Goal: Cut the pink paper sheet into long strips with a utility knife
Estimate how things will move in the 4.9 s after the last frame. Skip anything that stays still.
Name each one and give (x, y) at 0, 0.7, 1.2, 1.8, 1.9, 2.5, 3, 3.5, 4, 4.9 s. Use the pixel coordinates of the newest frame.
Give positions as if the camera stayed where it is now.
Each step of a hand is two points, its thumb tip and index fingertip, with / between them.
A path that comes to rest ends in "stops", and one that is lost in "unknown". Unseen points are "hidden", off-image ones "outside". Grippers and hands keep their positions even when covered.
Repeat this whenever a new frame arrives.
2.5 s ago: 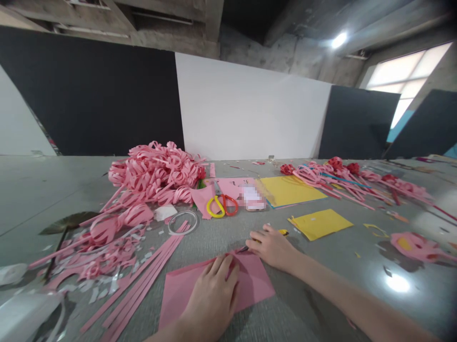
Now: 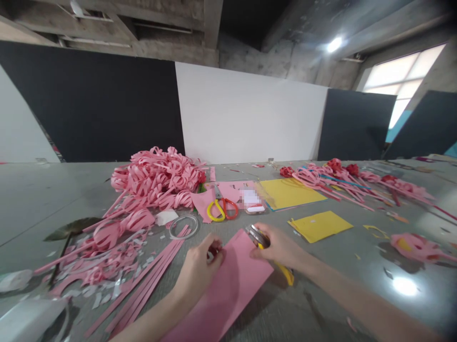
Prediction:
pink paper sheet: (223, 290) (219, 298) (220, 290) (226, 280) (227, 281) (230, 282) stops
yellow and black utility knife: (270, 253) (265, 266) (269, 257) (276, 257) (276, 256) (270, 237) (267, 241) (268, 242) (269, 241) (272, 241)
left hand: (221, 251)/(224, 251) (225, 244)/(219, 263) (221, 250)/(222, 258) (224, 283)/(235, 275) (225, 284)/(235, 272) (231, 288)/(240, 270) stops
right hand: (253, 256)/(252, 239) (247, 273)/(256, 263) (252, 253)/(256, 248) (263, 255)/(265, 248) (262, 253)/(265, 247) (257, 242)/(256, 246) (256, 247)/(244, 245) (255, 247)/(243, 245) (256, 247)/(245, 247) (256, 247)/(248, 247)

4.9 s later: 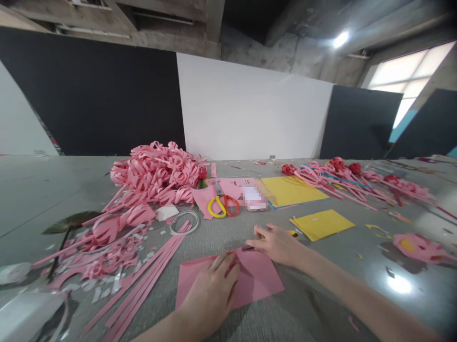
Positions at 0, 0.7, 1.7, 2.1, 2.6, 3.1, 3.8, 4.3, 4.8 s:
pink paper sheet: (231, 280) (229, 277) (222, 285) (222, 286) (232, 271) (236, 279) stops
yellow and black utility knife: (273, 238) (276, 246) (269, 263) (270, 263) (279, 253) (276, 238) (268, 242) stops
left hand: (230, 285)/(242, 267) (219, 247)/(221, 249) (221, 247)/(222, 257) (220, 241)/(220, 251) (225, 273)/(234, 262) (233, 278)/(239, 267) stops
right hand: (256, 245)/(249, 244) (257, 243)/(259, 235) (252, 263)/(261, 256) (252, 263)/(262, 257) (261, 248)/(266, 242) (256, 235)/(253, 233) (253, 247)/(241, 242) stops

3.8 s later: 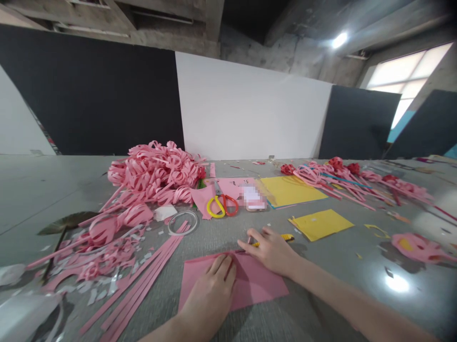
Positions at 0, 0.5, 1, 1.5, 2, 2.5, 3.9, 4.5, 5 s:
pink paper sheet: (235, 280) (235, 281) (235, 281) (234, 281) (234, 281) (235, 280) (241, 266) stops
yellow and black utility knife: (267, 242) (266, 244) (265, 244) (266, 242) (267, 244) (269, 241) (273, 257) stops
left hand: (229, 282)/(238, 266) (231, 281)/(238, 268) (230, 280)/(238, 267) (229, 282)/(238, 265) (229, 282)/(239, 265) (225, 275)/(237, 266) (221, 236)/(224, 244) stops
right hand: (252, 247)/(240, 242) (251, 247)/(241, 243) (250, 249)/(239, 244) (251, 247)/(241, 244) (252, 249)/(241, 243) (253, 241)/(245, 234) (249, 240)/(264, 248) (250, 240)/(265, 251) (252, 240)/(267, 251)

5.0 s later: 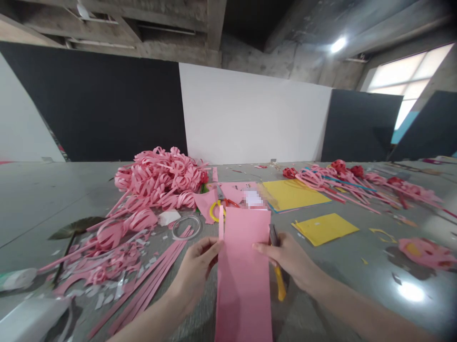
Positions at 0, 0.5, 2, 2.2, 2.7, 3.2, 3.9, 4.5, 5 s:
pink paper sheet: (244, 272) (245, 273) (244, 273) (243, 273) (243, 268) (230, 288) (229, 297) (242, 287) (244, 286)
yellow and black utility knife: (278, 262) (277, 262) (277, 264) (277, 265) (277, 263) (274, 268) (269, 274) (278, 256) (266, 239)
left hand: (225, 241)/(227, 250) (226, 243)/(230, 251) (225, 247)/(225, 257) (223, 247)/(224, 258) (226, 248)/(228, 252) (224, 260)/(232, 263) (225, 263)/(231, 256) (228, 290)/(237, 279) (234, 288)/(240, 274)

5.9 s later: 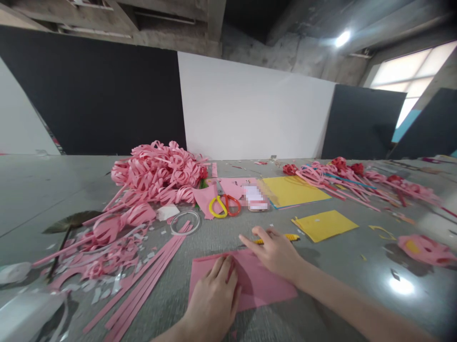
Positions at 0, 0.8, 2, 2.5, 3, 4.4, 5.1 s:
pink paper sheet: (243, 281) (242, 282) (242, 282) (242, 282) (242, 282) (230, 298) (231, 297)
yellow and black utility knife: (271, 240) (267, 246) (267, 244) (270, 243) (271, 242) (266, 274) (266, 273)
left hand: (233, 284)/(239, 270) (234, 283)/(240, 268) (231, 286)/(239, 269) (231, 286)/(239, 268) (231, 286)/(239, 268) (223, 259)/(225, 267) (225, 259)/(223, 261)
right hand: (256, 246)/(241, 238) (252, 252)/(239, 244) (252, 249)/(240, 247) (254, 249)/(243, 247) (255, 248)/(245, 247) (252, 277)/(245, 276) (253, 277)/(246, 276)

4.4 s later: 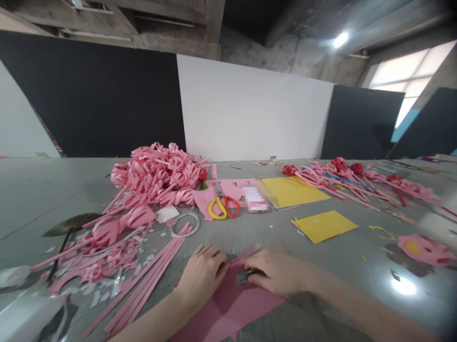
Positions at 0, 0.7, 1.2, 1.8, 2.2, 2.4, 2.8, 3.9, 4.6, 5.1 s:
pink paper sheet: (230, 300) (230, 299) (244, 270) (249, 274) stops
yellow and black utility knife: (266, 276) (266, 275) (277, 255) (277, 242) (267, 242) (266, 242) (264, 243) (266, 242) stops
left hand: (223, 261)/(225, 269) (224, 261)/(223, 263) (222, 275)/(233, 268) (230, 280)/(236, 274) (231, 284)/(238, 266) (230, 285)/(238, 266) (231, 285)/(239, 267) (230, 286)/(237, 270) stops
right hand: (252, 279)/(245, 278) (252, 279)/(246, 278) (263, 258)/(260, 261) (258, 244)/(251, 242) (255, 247)/(239, 243) (254, 247)/(237, 244) (252, 248)/(236, 244) (253, 247)/(238, 243) (252, 246)/(246, 245) (252, 247)/(245, 245)

